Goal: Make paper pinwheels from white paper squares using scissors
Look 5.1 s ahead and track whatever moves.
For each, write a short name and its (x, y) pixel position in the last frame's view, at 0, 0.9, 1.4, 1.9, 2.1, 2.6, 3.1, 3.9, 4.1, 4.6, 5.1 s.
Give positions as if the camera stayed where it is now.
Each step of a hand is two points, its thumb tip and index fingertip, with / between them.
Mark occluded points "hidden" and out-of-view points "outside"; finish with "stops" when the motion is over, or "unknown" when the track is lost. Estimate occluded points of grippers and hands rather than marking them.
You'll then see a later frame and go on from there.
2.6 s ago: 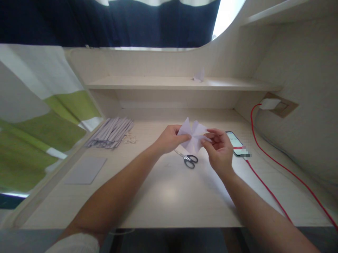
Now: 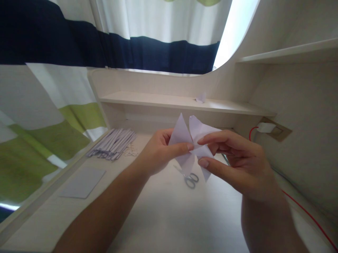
left hand: (196, 147)/(194, 146) (197, 148)/(196, 142) (200, 150)/(198, 144) (198, 148)/(194, 147) (198, 149)/(194, 150) (196, 150)/(193, 146) (199, 153)/(194, 151) (198, 153)/(193, 152) (200, 154)/(195, 152) (196, 150)/(194, 150) (194, 155)/(191, 156)
right hand: (200, 163)/(200, 143) (201, 147)/(201, 132) (198, 144)/(200, 133) (199, 148)/(201, 140) (200, 148)/(204, 147) (218, 149)/(209, 146) (204, 152)/(202, 153) (200, 146)/(202, 150) (200, 146)/(202, 150) (200, 145)/(202, 149) (217, 132)/(219, 124)

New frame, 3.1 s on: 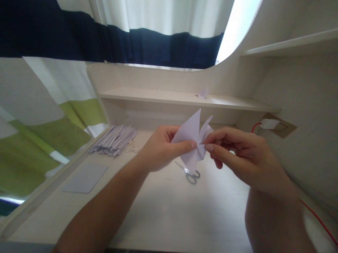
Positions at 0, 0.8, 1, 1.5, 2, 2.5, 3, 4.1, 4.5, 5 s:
white paper pinwheel: (193, 141) (193, 140) (193, 140) (193, 139) (196, 144) (195, 144) (197, 145) (190, 140) (188, 135) (188, 133)
left hand: (203, 148)/(197, 147) (202, 148)/(196, 148) (203, 149)/(198, 147) (199, 145)/(197, 145) (197, 151)/(194, 151) (196, 150)/(195, 150) (192, 154)/(193, 156) (187, 144)/(189, 149) (185, 138)/(185, 142) (184, 136)/(183, 141)
right hand: (208, 148)/(205, 148) (203, 141)/(205, 145) (203, 141)/(206, 145) (204, 140)/(206, 145) (222, 126)/(223, 119) (209, 137)/(211, 133) (207, 137)/(210, 137) (205, 135)/(204, 137) (204, 130)/(203, 134) (202, 133)/(202, 133)

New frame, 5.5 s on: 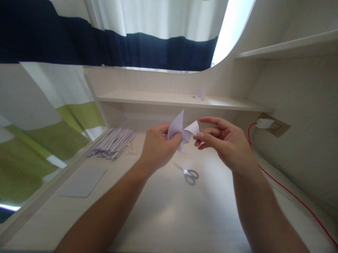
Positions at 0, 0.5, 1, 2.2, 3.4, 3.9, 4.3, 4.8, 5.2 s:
white paper pinwheel: (183, 131) (186, 133) (187, 135) (188, 134) (186, 142) (188, 146) stops
left hand: (179, 135)/(182, 137) (189, 136)/(190, 138) (193, 137)/(192, 138) (187, 130)/(185, 134) (188, 136)/(185, 141) (191, 142)/(186, 147) (191, 142)/(189, 144) (189, 140)/(187, 145) (188, 142)/(187, 146)
right hand: (196, 134)/(199, 122) (193, 135)/(196, 136) (193, 133)/(194, 132) (193, 135)/(200, 129) (196, 156)/(193, 147) (200, 167)/(191, 156) (200, 164)/(196, 158) (201, 163)/(194, 161) (199, 158)/(199, 161)

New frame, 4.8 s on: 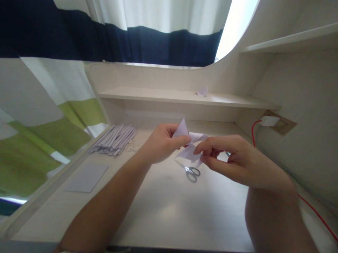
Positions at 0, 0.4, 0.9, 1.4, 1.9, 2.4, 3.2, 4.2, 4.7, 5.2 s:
white paper pinwheel: (189, 143) (189, 143) (189, 141) (189, 139) stops
left hand: (192, 137)/(190, 142) (191, 139)/(189, 143) (196, 140)/(194, 139) (191, 147)/(191, 137) (190, 142)/(189, 134) (193, 142)/(190, 132) (190, 141)/(189, 132) (186, 139)/(187, 134) (185, 137)/(185, 133) (190, 138)/(188, 129)
right hand: (204, 160)/(196, 158) (201, 156)/(201, 158) (197, 141)/(196, 144) (198, 140)/(196, 143) (198, 141)/(197, 144) (198, 139)/(198, 142) (203, 132)/(203, 133) (196, 135)/(197, 133) (195, 136)/(195, 131) (194, 132)/(195, 128)

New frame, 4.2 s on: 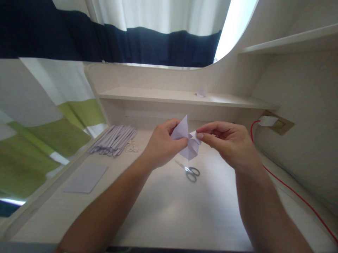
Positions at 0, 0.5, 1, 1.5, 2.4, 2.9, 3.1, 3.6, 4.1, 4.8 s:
white paper pinwheel: (187, 138) (186, 137) (187, 137) (187, 136) (186, 143) (188, 144) (196, 132) (203, 126) (202, 129) (196, 129)
left hand: (186, 139)/(186, 134) (185, 137)/(184, 133) (190, 138)/(188, 129) (193, 135)/(187, 126) (189, 143)/(187, 130) (189, 143)/(187, 133) (185, 125)/(180, 125) (192, 132)/(192, 125) (188, 142)/(203, 127) (193, 136)/(190, 138)
right hand: (196, 135)/(197, 133) (195, 135)/(195, 131) (194, 132)/(195, 128) (194, 131)/(196, 126) (196, 138)/(197, 128) (192, 146)/(193, 152) (199, 136)/(199, 140) (204, 129)/(205, 132) (203, 129)/(201, 132) (197, 133)/(196, 135)

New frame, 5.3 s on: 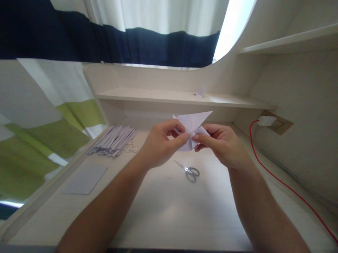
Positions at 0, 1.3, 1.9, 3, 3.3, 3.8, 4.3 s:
white paper pinwheel: (192, 130) (190, 144) (190, 152) (190, 156) (190, 152) (192, 147) (191, 145)
left hand: (191, 135)/(185, 139) (176, 136)/(179, 130) (179, 152)/(178, 149) (182, 145)/(181, 149) (181, 148)/(180, 146) (176, 143)/(178, 138) (178, 142)/(179, 135)
right hand: (191, 137)/(191, 139) (193, 149)/(193, 151) (192, 156)/(192, 156) (191, 155)/(193, 156) (192, 152)/(192, 153) (194, 148)/(196, 149) (192, 146)/(194, 149)

